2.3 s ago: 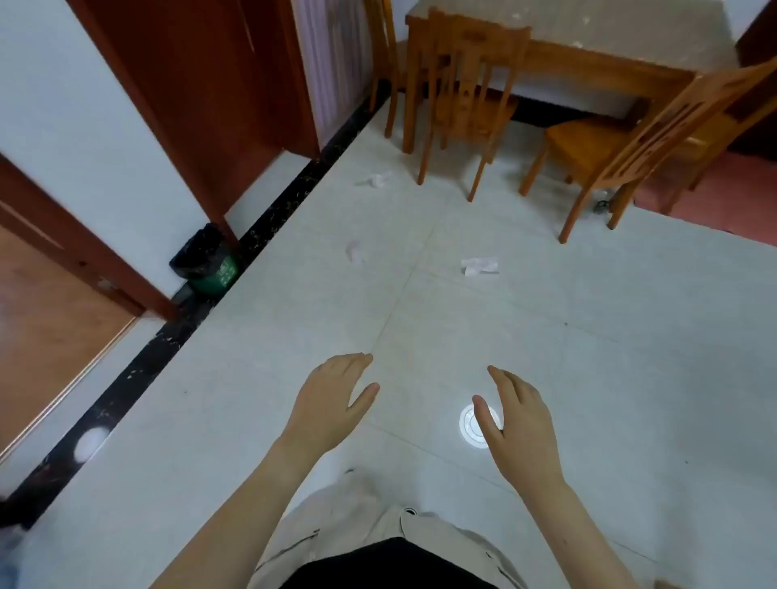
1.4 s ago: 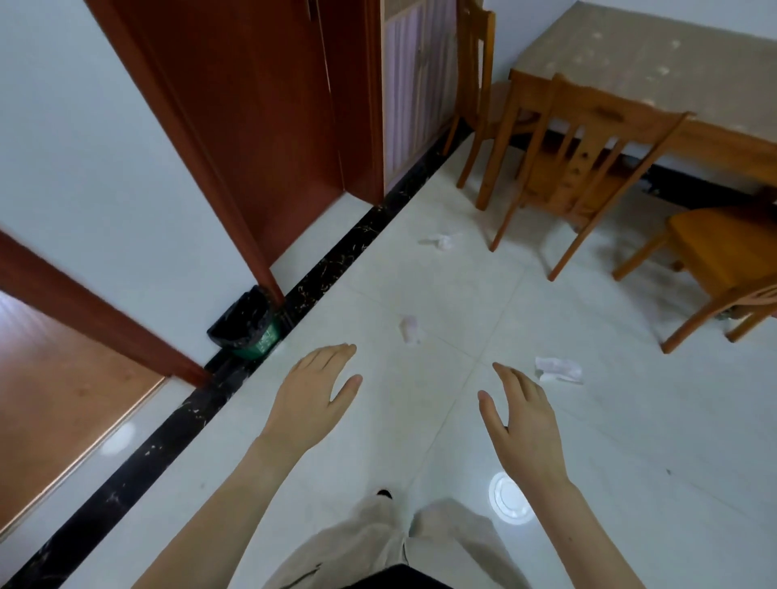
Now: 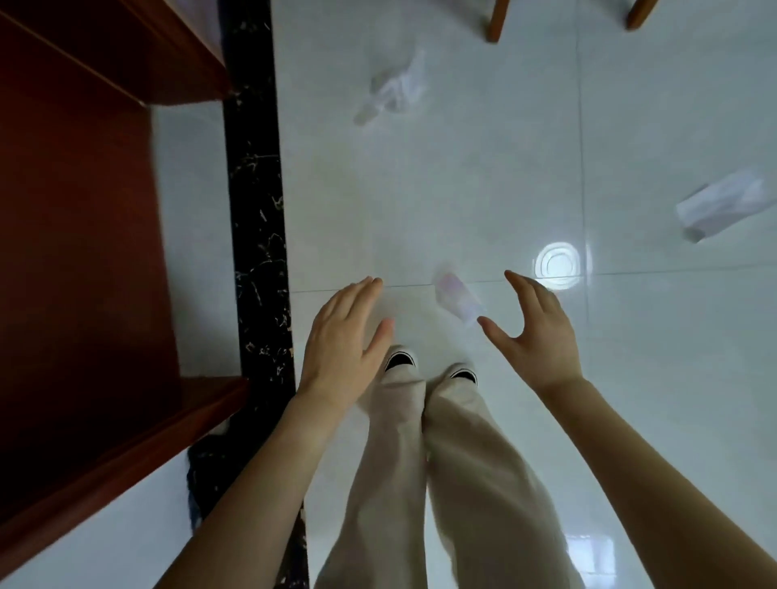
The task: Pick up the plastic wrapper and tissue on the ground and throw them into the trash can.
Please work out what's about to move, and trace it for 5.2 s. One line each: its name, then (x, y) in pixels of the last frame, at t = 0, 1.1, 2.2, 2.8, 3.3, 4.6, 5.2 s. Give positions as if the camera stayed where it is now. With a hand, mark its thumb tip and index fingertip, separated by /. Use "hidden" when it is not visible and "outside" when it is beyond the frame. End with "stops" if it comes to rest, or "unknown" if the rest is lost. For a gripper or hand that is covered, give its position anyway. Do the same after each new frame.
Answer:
clear plastic wrapper with purple patch: (458, 296) (469, 266) outside (450, 65) outside hidden outside
crumpled thin white tissue: (395, 90) (395, 90) (395, 90) (409, 94) outside hidden outside
left hand: (389, 317)/(378, 279) (405, 280)/(402, 249) outside (402, 99)/(406, 83) outside unknown
right hand: (483, 319)/(510, 277) (474, 296)/(489, 255) outside (448, 74)/(461, 48) outside unknown

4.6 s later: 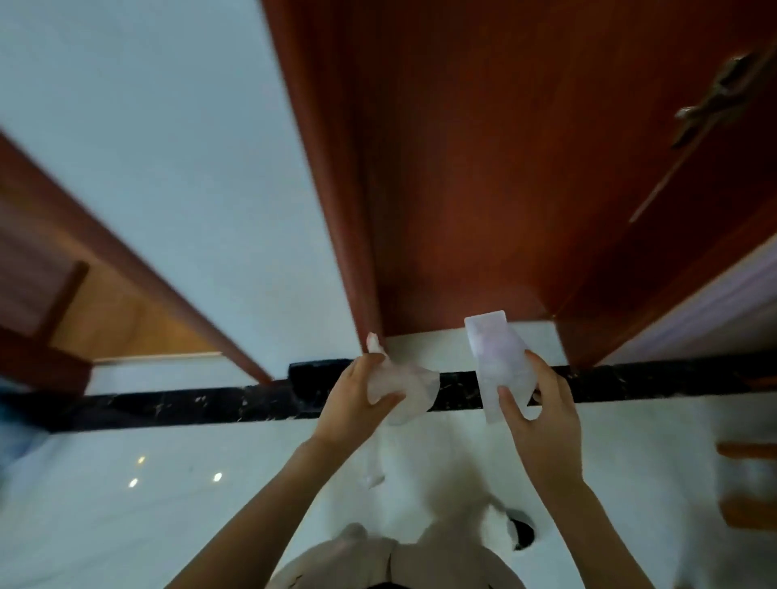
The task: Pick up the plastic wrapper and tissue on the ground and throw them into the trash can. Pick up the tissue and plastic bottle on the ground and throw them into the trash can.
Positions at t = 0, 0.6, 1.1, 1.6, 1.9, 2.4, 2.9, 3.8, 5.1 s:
clear plastic wrapper with purple patch: (499, 362) (307, 356) (325, 356) (340, 377) (339, 376) (314, 370) (311, 374) hidden hidden
crumpled thin white tissue: (402, 389) (220, 401) (291, 370) (322, 383) (318, 381) hidden hidden hidden hidden
left hand: (405, 390)/(388, 358) (220, 407)/(201, 388) (291, 374)/(280, 363) (320, 390)/(317, 375) (318, 386)/(312, 368) (297, 385)/(290, 371) (293, 382)/(288, 367) (233, 400)/(265, 375) unknown
right hand: (502, 390)/(522, 356) (317, 376)/(330, 346) (331, 369)/(339, 351) (344, 390)/(352, 375) (343, 390)/(352, 375) (327, 380)/(324, 367) (322, 375)/(322, 361) (294, 447)/(339, 422) unknown

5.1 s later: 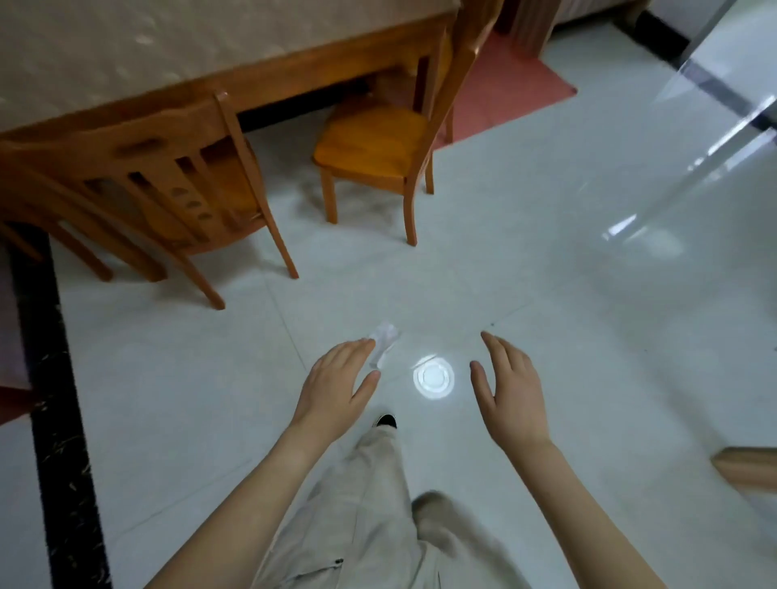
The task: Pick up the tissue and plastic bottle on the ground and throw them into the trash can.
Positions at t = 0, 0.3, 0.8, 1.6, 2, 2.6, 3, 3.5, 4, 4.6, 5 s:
flat white tissue sheet: (382, 342) (382, 342) (382, 342) (405, 278) (443, 179) (485, 204) (573, 169) (595, 131) (564, 38) (560, 44) (533, 96)
left hand: (374, 371)/(372, 343) (392, 313)/(388, 297) (391, 341)/(384, 330) (403, 284)/(400, 285) (435, 178)/(433, 182) (484, 186)/(486, 185) (587, 148)/(589, 139) (606, 95)/(607, 94) (573, 5)/(572, 9) (556, 20)/(558, 16) (523, 83)/(526, 77)
right hand: (476, 363)/(485, 336) (453, 309)/(463, 294) (417, 332)/(420, 320) (439, 298)/(444, 289) (511, 220)/(527, 195) (587, 221)/(605, 196) (679, 175)/(686, 152) (675, 87)/(671, 72) outside outside (529, 49)/(514, 47)

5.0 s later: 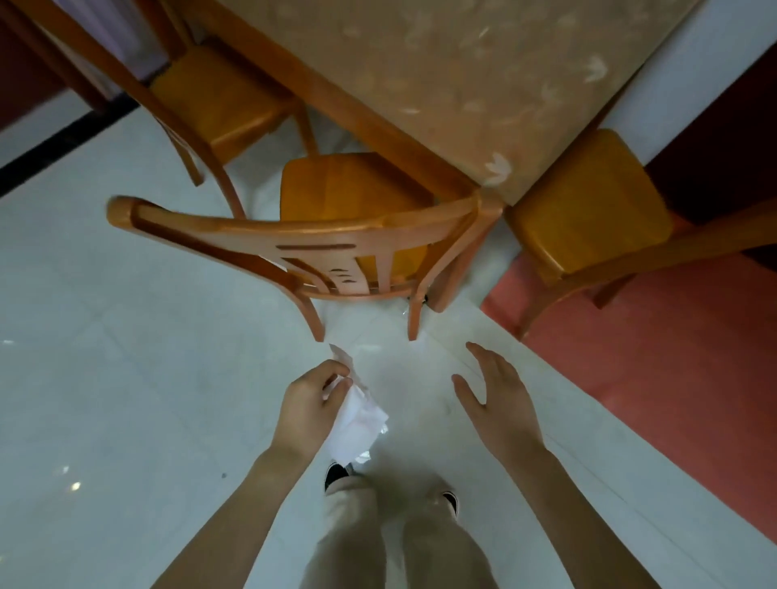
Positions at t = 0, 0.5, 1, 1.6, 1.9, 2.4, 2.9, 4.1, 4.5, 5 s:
flat white tissue sheet: (356, 419) (374, 360) (368, 340) (345, 338) (349, 334) (352, 334) (355, 358) outside outside outside
clear plastic bottle with green label: (407, 306) (407, 306) (407, 306) (407, 306) (407, 306) (388, 310) (378, 345) outside outside hidden
left hand: (343, 386)/(350, 385) (370, 343)/(375, 344) (362, 330)/(365, 329) (337, 324)/(341, 324) (343, 321)/(345, 322) (345, 326)/(348, 325) (345, 360)/(347, 358) outside outside outside
right hand: (454, 377)/(469, 345) (425, 345)/(433, 329) (393, 339)/(396, 324) (381, 312)/(385, 296) (391, 308)/(400, 292) (380, 321)/(384, 313) (380, 361)/(391, 348) (145, 556)/(155, 412) outside outside

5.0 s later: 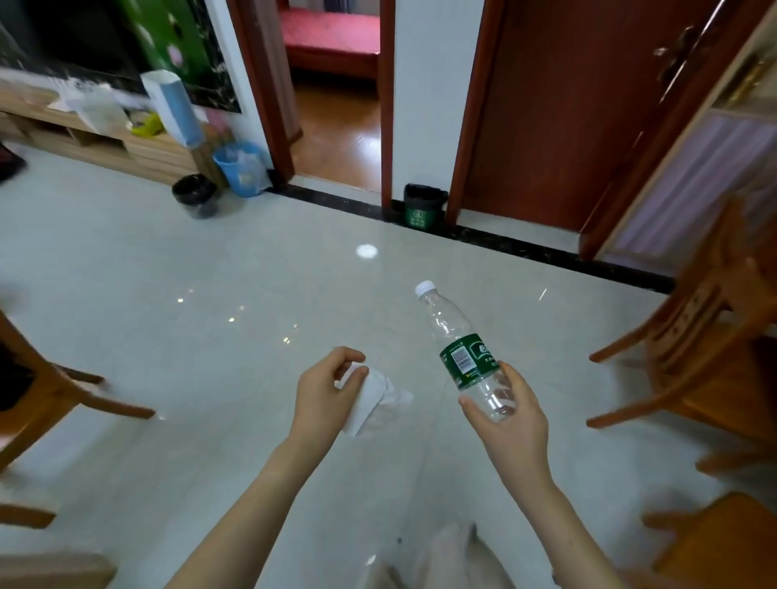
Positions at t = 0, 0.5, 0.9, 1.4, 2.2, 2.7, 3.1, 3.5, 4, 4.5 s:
flat white tissue sheet: (374, 398) (403, 211) (404, 158) (408, 92) (425, 124) (420, 176) stops
clear plastic bottle with green label: (466, 356) (464, 188) (453, 142) (448, 83) (445, 122) (435, 174) (434, 178) (429, 181) (422, 191) (423, 175)
left hand: (360, 370)/(366, 364) (389, 210)/(393, 204) (395, 167)/(398, 160) (400, 95)/(402, 93) (420, 130)/(420, 129) (416, 181)/(416, 180) (418, 184)/(419, 182) (411, 189)/(410, 185) (409, 197)/(407, 192) (414, 177)/(412, 174)
right hand: (463, 402)/(492, 365) (464, 229)/(480, 211) (454, 174)/(466, 162) (448, 113)/(460, 101) (446, 137)/(452, 133) (436, 186)/(441, 182) (435, 189)/(441, 184) (432, 192)/(437, 186) (427, 199)/(431, 193) (431, 177)/(437, 176)

